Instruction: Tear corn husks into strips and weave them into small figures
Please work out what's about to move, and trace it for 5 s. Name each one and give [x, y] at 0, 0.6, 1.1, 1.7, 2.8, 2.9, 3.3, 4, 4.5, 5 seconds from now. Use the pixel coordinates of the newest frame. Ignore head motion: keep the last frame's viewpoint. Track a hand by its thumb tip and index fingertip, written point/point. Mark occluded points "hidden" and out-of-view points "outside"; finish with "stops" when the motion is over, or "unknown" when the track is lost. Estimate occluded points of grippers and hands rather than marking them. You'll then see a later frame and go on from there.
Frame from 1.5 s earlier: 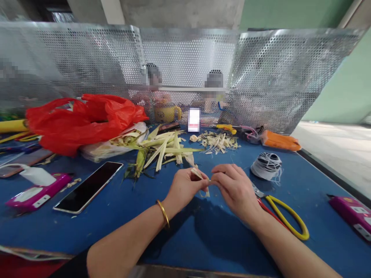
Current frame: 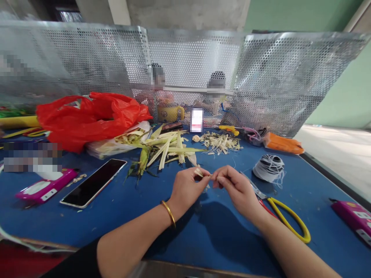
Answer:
small woven corn husk figure: [206, 178] [210, 195] [206, 197] [204, 196] [203, 197] stops
left hand: [209, 178]/[211, 178] [211, 198]/[211, 193] [202, 190]/[201, 192] [201, 185]/[193, 191] [193, 194]/[193, 196] [194, 191]/[194, 193] [192, 191]/[195, 194] [203, 184]/[196, 192] [201, 185]/[197, 190] [206, 182]/[202, 190]
right hand: [219, 177]/[218, 185] [214, 185]/[214, 191] [212, 187]/[211, 191] [212, 188]/[209, 193] [211, 194]/[209, 200] [211, 194]/[209, 199] [212, 195]/[209, 200] [212, 190]/[210, 194] [209, 196]/[209, 203] [210, 191]/[210, 198]

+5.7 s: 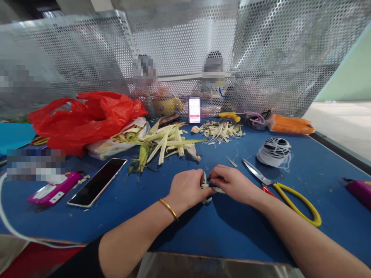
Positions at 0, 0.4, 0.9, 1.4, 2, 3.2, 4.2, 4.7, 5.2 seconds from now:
small woven corn husk figure: [208, 188] [209, 184] [213, 184] [201, 168] [208, 176] [202, 175] [197, 167] [204, 143] [201, 138]
red and yellow scissors: [275, 190] [275, 190] [275, 190] [275, 190] [275, 190] [275, 190] [271, 188] [259, 158] [231, 149]
left hand: [213, 190]/[201, 186] [203, 187]/[202, 190] [218, 184]/[218, 185] [205, 165]/[205, 168] [214, 177]/[211, 175] [210, 172]/[208, 173] [203, 162]/[202, 165] [206, 135]/[207, 137] [204, 130]/[203, 131]
right hand: [213, 180]/[211, 184] [211, 179]/[209, 183] [211, 172]/[217, 179] [211, 174]/[216, 180] [213, 174]/[216, 179] [212, 173]/[207, 173] [287, 201]/[271, 184] [251, 168]/[246, 154] [222, 155]/[225, 157]

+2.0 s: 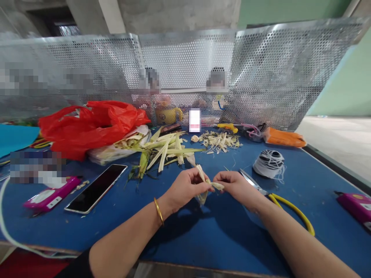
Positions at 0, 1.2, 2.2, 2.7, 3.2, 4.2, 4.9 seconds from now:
small woven corn husk figure: [207, 185] [201, 183] [197, 175] [204, 152] [200, 147] [208, 154] [207, 146]
red and yellow scissors: [270, 198] [270, 198] [267, 198] [254, 168] [228, 159] [226, 163] [234, 156]
left hand: [212, 186]/[209, 184] [209, 180]/[207, 181] [202, 170]/[201, 173] [206, 145]/[206, 147] [203, 140]/[202, 141] [210, 146]/[210, 148] [207, 143]/[206, 139]
right hand: [212, 182]/[215, 188] [211, 181]/[206, 182] [282, 211]/[266, 194] [247, 178]/[243, 164] [220, 164]/[223, 166] [215, 164]/[217, 168] [235, 147]/[222, 157]

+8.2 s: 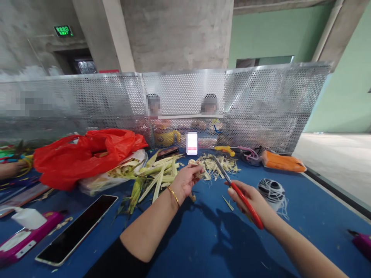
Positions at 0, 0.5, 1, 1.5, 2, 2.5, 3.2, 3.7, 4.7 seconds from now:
small woven corn husk figure: [202, 171] [201, 166] [203, 170] [203, 168] [205, 169] [225, 188] [229, 191] [226, 194] [225, 192]
red and yellow scissors: [236, 190] [232, 195] [232, 196] [234, 194] [220, 222] [223, 224] stops
left hand: [205, 167]/[201, 165] [199, 162]/[197, 162] [203, 165]/[201, 165] [204, 166]/[199, 164] [207, 167]/[203, 165] [226, 185]/[220, 174] [235, 192]/[232, 191] [238, 194]/[230, 200] [226, 180]/[226, 191]
right hand: [226, 189]/[227, 192] [223, 199]/[223, 196] [225, 197]/[223, 189] [228, 195]/[231, 191] [225, 231]/[214, 214] [231, 185]/[228, 183] [231, 185]/[231, 187] [229, 188]/[230, 191] [229, 188]/[233, 194]

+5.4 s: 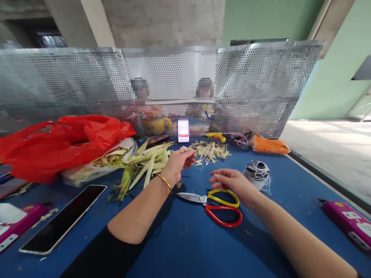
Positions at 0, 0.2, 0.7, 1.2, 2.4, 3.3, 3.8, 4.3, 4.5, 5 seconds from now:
red and yellow scissors: [212, 203] [212, 203] [211, 204] [213, 201] [212, 192] stops
pointed pale corn husk: hidden hidden hidden [148, 170] [179, 170] [191, 183] [203, 160] [209, 161] [205, 169] [207, 166]
wide pale green corn husk: hidden hidden hidden hidden [138, 174] [138, 174] [156, 164] [152, 158] [183, 192] [190, 196]
left hand: [196, 150]/[195, 153] [193, 148]/[193, 150] [179, 155]/[180, 157] [146, 161]/[151, 160] [177, 169]/[177, 172] [198, 184]/[198, 190] [156, 163]/[161, 162] [154, 165]/[156, 162] [188, 183]/[187, 182] [187, 186]/[193, 176]
right hand: [213, 175]/[213, 174] [209, 190]/[212, 190] [212, 197]/[215, 197] [223, 195]/[213, 193] [204, 185]/[206, 182] [195, 191]/[198, 200] [203, 180]/[206, 186] [210, 181]/[210, 183] [196, 195]/[201, 193] [200, 189]/[204, 195]

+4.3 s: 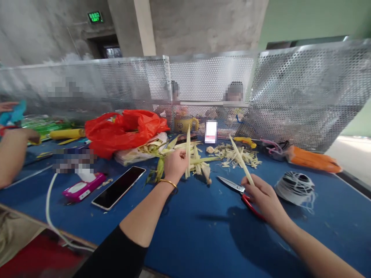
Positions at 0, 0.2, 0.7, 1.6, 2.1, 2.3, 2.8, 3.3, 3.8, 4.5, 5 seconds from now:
pointed pale corn husk: [242, 164] [238, 170] [241, 167] [255, 162] [254, 162] [266, 159] [243, 166] [243, 165] [330, 168] outside [258, 162]
wide pale green corn husk: [188, 151] [224, 184] [232, 189] [238, 229] [242, 233] [242, 232] [237, 231] [241, 228] [256, 187] [362, 202] [238, 212]
narrow corn husk strip: hidden hidden hidden hidden hidden hidden hidden hidden [223, 188] [209, 200] [220, 210]
left hand: [187, 159]/[188, 156] [221, 180]/[220, 179] [219, 183]/[227, 174] [242, 192]/[236, 192] [238, 188]/[233, 191] [235, 185]/[229, 187] [232, 184]/[228, 187] [235, 185]/[228, 189] [213, 174]/[214, 177] [209, 170]/[208, 170] [237, 185]/[235, 186]
right hand: [243, 183]/[241, 186] [228, 193]/[231, 193] [233, 188]/[235, 195] [236, 188]/[240, 190] [235, 188]/[239, 190] [238, 185]/[242, 189] [231, 194]/[235, 196] [231, 189]/[235, 193] [271, 179]/[273, 181] [311, 163]/[313, 169] [238, 183]/[241, 193]

